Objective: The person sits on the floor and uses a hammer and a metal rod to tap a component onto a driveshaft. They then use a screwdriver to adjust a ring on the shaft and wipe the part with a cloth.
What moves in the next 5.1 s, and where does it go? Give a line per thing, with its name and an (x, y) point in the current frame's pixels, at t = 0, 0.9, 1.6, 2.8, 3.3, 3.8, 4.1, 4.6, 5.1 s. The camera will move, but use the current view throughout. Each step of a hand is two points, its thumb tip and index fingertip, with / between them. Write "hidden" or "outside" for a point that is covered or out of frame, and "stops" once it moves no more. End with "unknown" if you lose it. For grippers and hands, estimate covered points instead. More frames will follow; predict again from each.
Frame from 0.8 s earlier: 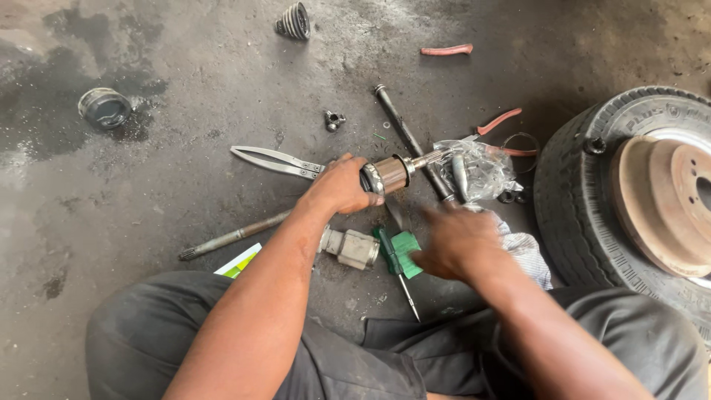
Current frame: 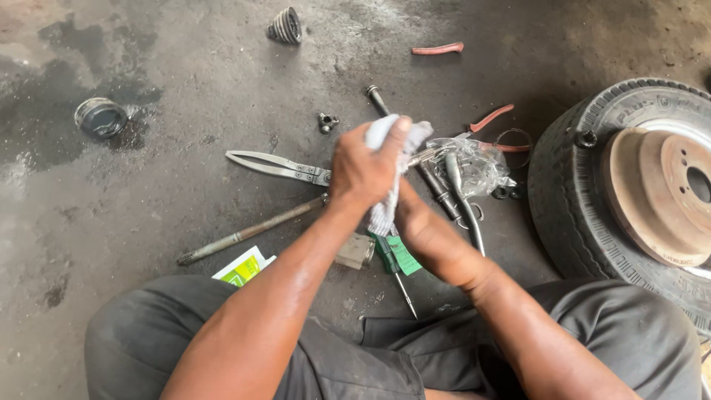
white striped cloth: (389, 167) (385, 166) (362, 148) (347, 172) (384, 213) (359, 198) (296, 216) stops
flat metal blade: (391, 216) (391, 216) (391, 216) (387, 208) (428, 158) (424, 162) (401, 166) (392, 165) (383, 164)
left hand: (406, 125)/(395, 131) (387, 145)/(387, 135) (366, 119)/(362, 115) (354, 130)/(339, 129) (415, 183)/(416, 153) (388, 166)/(364, 149) (359, 205)/(338, 152) (371, 211)/(353, 165) (372, 212)/(354, 167)
right hand: (405, 233)/(391, 186) (373, 212)/(388, 151) (401, 287)/(393, 259) (381, 218)/(395, 201) (410, 168)/(418, 148) (426, 161)/(432, 160) (403, 174)/(408, 161) (384, 191)/(382, 170) (386, 190)/(385, 169)

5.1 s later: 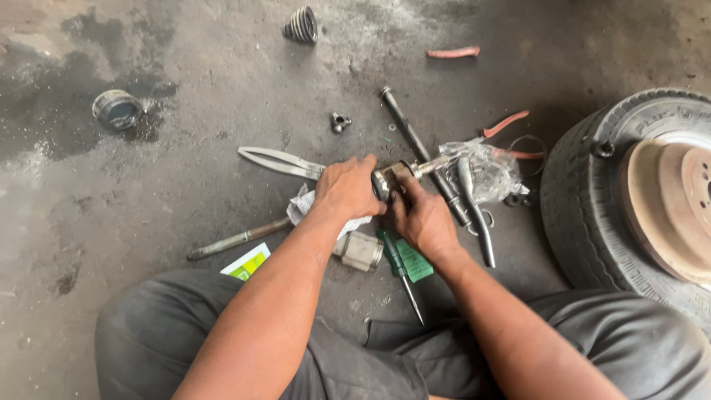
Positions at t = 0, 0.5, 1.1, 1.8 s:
right hand: (400, 189)/(401, 169) (392, 173)/(394, 157) (402, 189)/(406, 176) (399, 192)/(402, 177)

